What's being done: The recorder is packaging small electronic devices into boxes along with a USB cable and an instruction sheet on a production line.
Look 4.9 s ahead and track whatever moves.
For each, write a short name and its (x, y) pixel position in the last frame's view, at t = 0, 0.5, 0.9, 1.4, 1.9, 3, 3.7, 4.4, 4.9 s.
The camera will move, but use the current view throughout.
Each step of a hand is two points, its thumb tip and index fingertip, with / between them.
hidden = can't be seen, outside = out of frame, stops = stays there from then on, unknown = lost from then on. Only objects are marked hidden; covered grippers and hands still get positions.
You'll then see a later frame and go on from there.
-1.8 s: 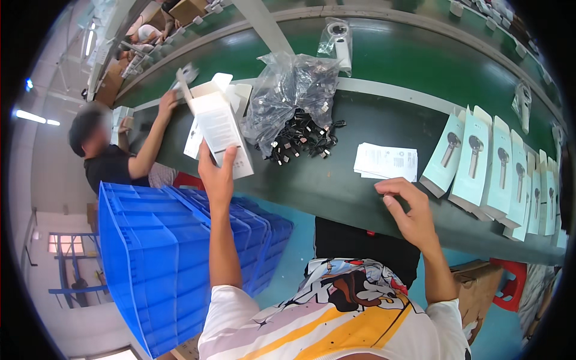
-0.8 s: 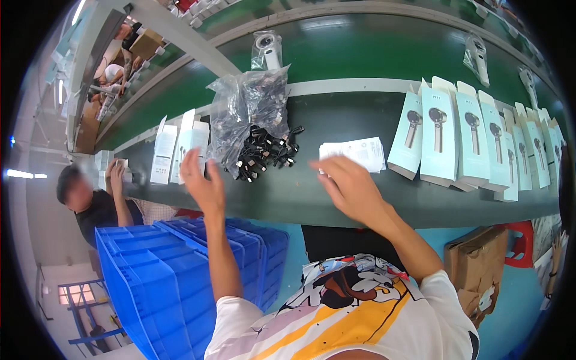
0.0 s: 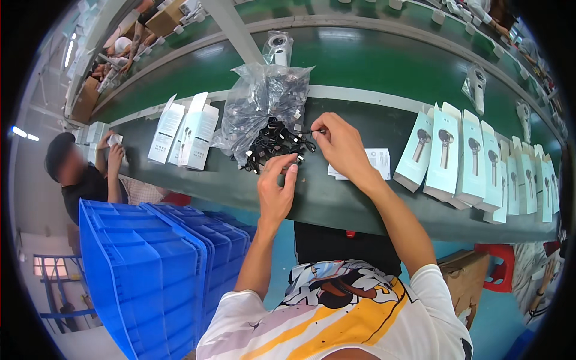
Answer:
coiled black USB cable: (309, 137) (339, 173) (346, 195) (362, 177) (354, 169) (348, 167) (353, 179) (344, 175) (360, 180)
white instruction sheet: (367, 163) (367, 163) (367, 163) (367, 163) (367, 163) (357, 161) (359, 177) (343, 175) (366, 180)
left hand: (292, 167)/(293, 155) (329, 175)/(331, 170) (341, 193)/(336, 191) (350, 173)/(349, 145) (336, 175)/(344, 146) (342, 175)/(348, 148) (343, 185)/(342, 170) (335, 180)/(334, 168) (349, 187)/(350, 175)
right hand: (317, 135)/(318, 128) (342, 180)/(345, 163) (349, 201)/(347, 189) (364, 187)/(369, 178) (360, 174)/(364, 165) (356, 176)/(360, 168) (357, 188)/(359, 180) (351, 205)/(355, 169) (358, 209)/(367, 192)

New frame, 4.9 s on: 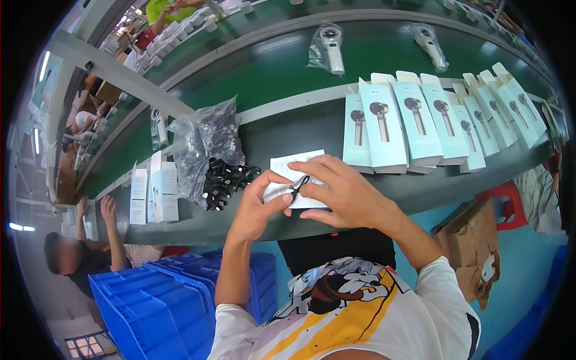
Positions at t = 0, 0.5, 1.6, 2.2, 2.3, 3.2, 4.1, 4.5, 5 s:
mint product box: (383, 126) (383, 126) (365, 116) (292, 142) (288, 148) (280, 142) (281, 145) (139, 178) (139, 202)
coiled black USB cable: (299, 186) (320, 184) hidden (395, 118) (367, 132) hidden hidden hidden hidden
white instruction sheet: (288, 189) (305, 184) (412, 95) (370, 119) (350, 126) hidden hidden hidden hidden
left hand: (292, 196)/(290, 184) (313, 191)/(312, 178) (356, 154)/(336, 112) (271, 175)/(262, 143) (263, 177)/(261, 145) (261, 178)/(264, 137) (268, 194)/(249, 149) (158, 207)/(121, 197) (154, 206)/(131, 194)
right hand: (307, 213)/(307, 195) (327, 193)/(321, 178) (415, 107)/(407, 93) (423, 116)/(422, 95) (395, 131)/(382, 113) (323, 151)/(304, 125) (447, 34)/(422, 18) (404, 69)/(386, 47) (418, 71)/(410, 49)

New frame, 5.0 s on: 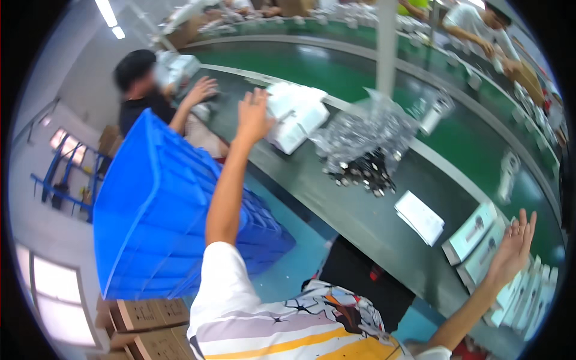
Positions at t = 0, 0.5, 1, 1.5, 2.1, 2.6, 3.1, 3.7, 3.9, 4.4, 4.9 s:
coiled black USB cable: hidden hidden hidden hidden (387, 184) (449, 232) (481, 224) (519, 212) (531, 207) (445, 230) (425, 228)
left hand: (272, 120)/(265, 92) (353, 176)/(361, 170) (407, 217)/(430, 202) (417, 248)/(435, 235) (416, 233)/(426, 216) (415, 196)/(421, 185) (408, 230)/(424, 207) (405, 223)/(420, 212) (394, 213)/(409, 204) (410, 221)/(425, 210) (406, 220)/(418, 210)
right hand: (529, 232)/(534, 214) (420, 211)/(419, 201) (379, 192)/(385, 184) (372, 187)/(377, 177) (383, 185)/(391, 185) (446, 224)/(447, 224) (530, 242)/(530, 236) (509, 228)/(509, 226) (525, 216)/(526, 217) (441, 232)/(442, 231) (423, 232)/(431, 218)

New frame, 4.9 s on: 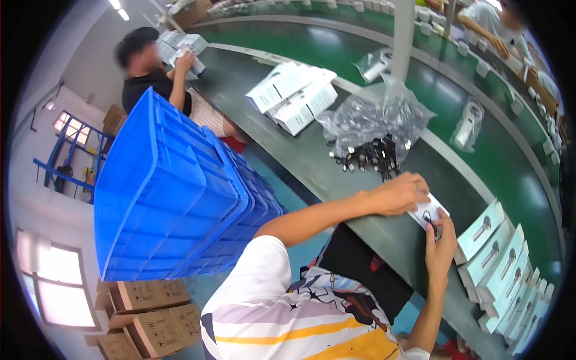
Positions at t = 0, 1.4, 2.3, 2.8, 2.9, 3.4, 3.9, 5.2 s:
mint product box: (480, 232) (480, 232) (480, 232) (480, 232) (480, 232) (480, 232) (484, 194) (436, 196)
coiled black USB cable: (432, 223) (427, 209) (430, 215) (432, 217) (434, 219) (481, 259) (490, 256) hidden
white instruction sheet: (427, 211) (429, 207) (433, 216) (435, 218) (437, 220) (482, 252) (491, 246) hidden
left hand: (413, 213)/(426, 203) (413, 207)/(427, 196) (423, 213)/(426, 204) (423, 213)/(425, 206) (424, 215)/(427, 207) (482, 229)/(486, 205) (461, 205)/(473, 161) (396, 201)/(435, 174)
right hand: (429, 227)/(438, 213) (428, 216)/(436, 212) (433, 225)/(439, 216) (439, 225)/(441, 220) (441, 227)/(443, 223) (485, 272)/(491, 269) (493, 270)/(497, 265) (448, 231)/(457, 209)

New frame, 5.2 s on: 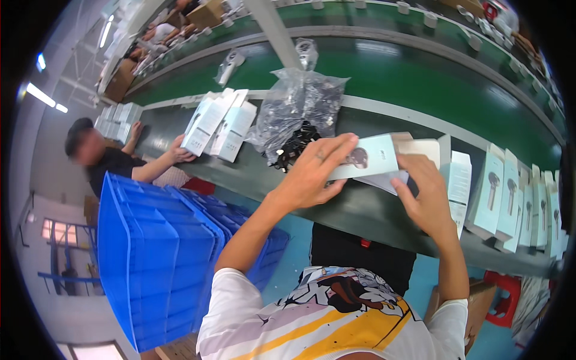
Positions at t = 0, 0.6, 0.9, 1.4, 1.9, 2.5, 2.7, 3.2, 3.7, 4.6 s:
mint product box: (369, 157) (212, 118) (224, 118) stops
coiled black USB cable: hidden hidden hidden (330, 145) (329, 149) (368, 161) (391, 170) (387, 166) (386, 168) (380, 176)
left hand: (337, 180)/(355, 138) (212, 133)/(197, 113) (216, 130)/(210, 113) (304, 159)/(310, 148) (322, 160)/(323, 145) (360, 169)/(361, 156) (375, 183)/(382, 147) (372, 181)/(379, 156) (375, 165)/(375, 161) (364, 172)/(373, 160)
right hand: (401, 182)/(400, 157) (401, 193)/(395, 184) (362, 189)/(359, 181) (336, 156)/(336, 147) (332, 152)/(333, 147) (376, 172)/(374, 158) (395, 176)/(395, 166) (394, 173)/(393, 162) (393, 173)/(392, 164) (388, 186)/(388, 173)

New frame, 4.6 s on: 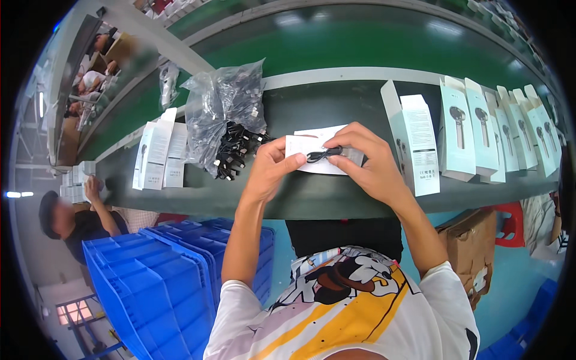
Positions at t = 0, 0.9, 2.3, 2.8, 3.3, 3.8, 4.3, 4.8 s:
mint product box: (414, 142) (414, 142) (414, 142) (394, 111) (330, 118) (310, 148) (273, 181) (263, 189)
coiled black USB cable: (323, 154) (318, 152) (423, 144) (433, 133) (441, 104) hidden hidden hidden
white instruction sheet: (320, 149) (312, 154) (419, 129) (430, 117) (437, 91) (381, 120) (323, 151) (306, 168)
left hand: (305, 155)/(312, 138) (309, 154)/(308, 149) (405, 164)/(397, 131) (416, 142)/(408, 115) (315, 146)/(310, 76) (283, 184)/(310, 122) (262, 193)/(284, 124) (244, 204)/(272, 138)
right hand: (336, 161)/(330, 147) (333, 182)/(325, 144) (423, 164)/(433, 159) (432, 154)/(442, 149) (452, 131)/(459, 124) (358, 149)/(347, 142) (350, 175)/(329, 149) (350, 171)/(342, 141)

